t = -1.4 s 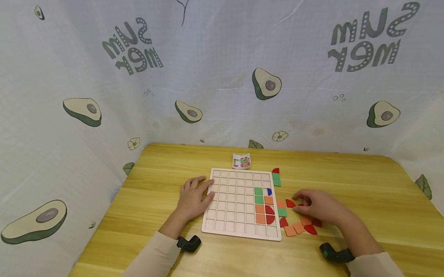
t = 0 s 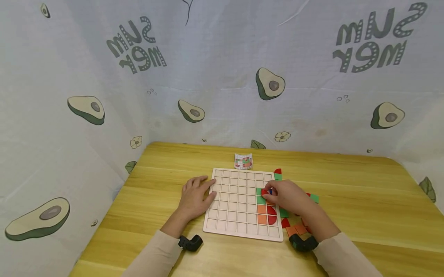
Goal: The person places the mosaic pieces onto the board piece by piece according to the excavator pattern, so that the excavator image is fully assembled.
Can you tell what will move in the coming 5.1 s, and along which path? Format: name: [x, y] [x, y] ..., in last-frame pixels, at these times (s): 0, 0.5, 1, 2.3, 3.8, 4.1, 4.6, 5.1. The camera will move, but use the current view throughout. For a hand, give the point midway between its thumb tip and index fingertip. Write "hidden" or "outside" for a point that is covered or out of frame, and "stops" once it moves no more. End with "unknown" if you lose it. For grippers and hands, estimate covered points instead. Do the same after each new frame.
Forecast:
red quarter-circle tile: [264, 192] [260, 183] stops
orange square tile: [282, 204] [282, 204] [282, 204] [282, 204] [282, 204] [285, 202] [287, 199] [261, 187]
right hand: [273, 197] [268, 188] [268, 187] [293, 214] [292, 207] [295, 205] [297, 204] [271, 192]

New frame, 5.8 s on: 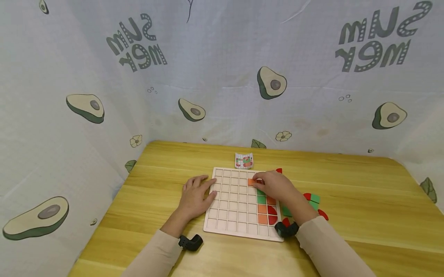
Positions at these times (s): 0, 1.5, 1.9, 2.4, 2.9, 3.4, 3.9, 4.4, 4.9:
red quarter-circle tile: [280, 170] [283, 171] [279, 171] [258, 186] [252, 190] stops
right hand: [262, 185] [293, 173] [288, 173] [266, 189] [260, 193] [259, 193] [260, 192] [279, 181] [291, 183]

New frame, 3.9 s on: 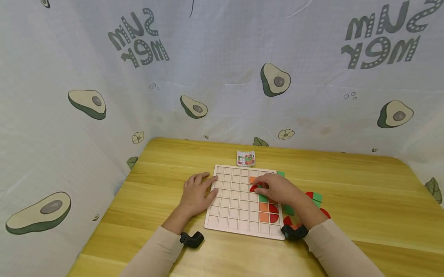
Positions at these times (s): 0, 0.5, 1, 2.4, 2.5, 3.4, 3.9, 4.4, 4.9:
green square tile: hidden hidden [282, 181] [263, 189] [260, 191] [253, 196] stops
right hand: [262, 191] [281, 179] [293, 182] [272, 194] [270, 195] [270, 193] [288, 183] [299, 185] [321, 209]

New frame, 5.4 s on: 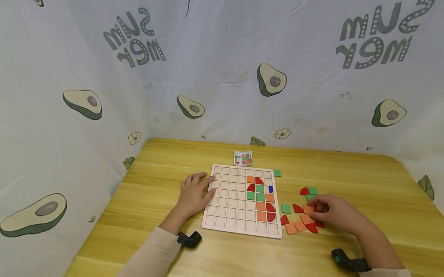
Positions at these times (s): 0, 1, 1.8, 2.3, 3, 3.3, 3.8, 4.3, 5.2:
orange square tile: [308, 209] [268, 202] [251, 205] stops
orange square tile: [307, 219] [307, 219] [307, 219] [307, 219] [307, 219] [307, 219] [305, 218] [306, 212] [279, 210]
right hand: [317, 214] [277, 209] [260, 209] [270, 204] [309, 213] [316, 221] [312, 216] [314, 214] [289, 217]

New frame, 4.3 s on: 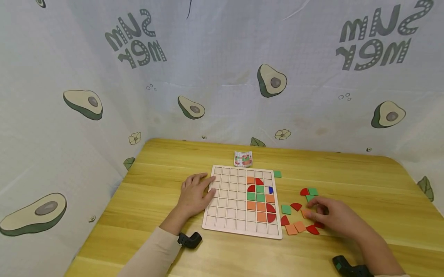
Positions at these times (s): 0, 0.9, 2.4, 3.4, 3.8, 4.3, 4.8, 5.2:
orange square tile: [307, 212] [279, 211] [251, 214] stops
red quarter-circle tile: [305, 192] [305, 192] [305, 192] [305, 192] [305, 191] [301, 191] [289, 190] [282, 191]
right hand: [314, 214] [289, 218] [262, 219] [305, 196] [312, 196] [314, 196] [302, 196] [294, 196]

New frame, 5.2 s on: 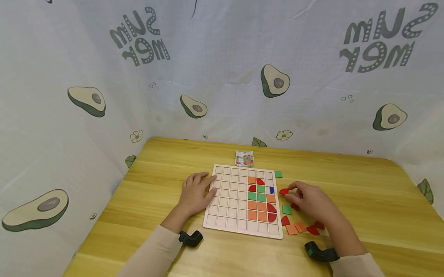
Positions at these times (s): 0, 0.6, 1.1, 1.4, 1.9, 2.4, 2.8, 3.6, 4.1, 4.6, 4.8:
red quarter-circle tile: [284, 192] [271, 187] [256, 187] [249, 185] [244, 179] stops
green square tile: [278, 174] [278, 174] [278, 174] [278, 174] [278, 174] [278, 174] [278, 174] [278, 176] [280, 175] [260, 180] [251, 185]
right hand: [295, 197] [283, 192] [269, 191] [260, 189] [254, 182] [255, 181] [270, 175] [288, 179] [289, 178] [268, 184] [259, 188]

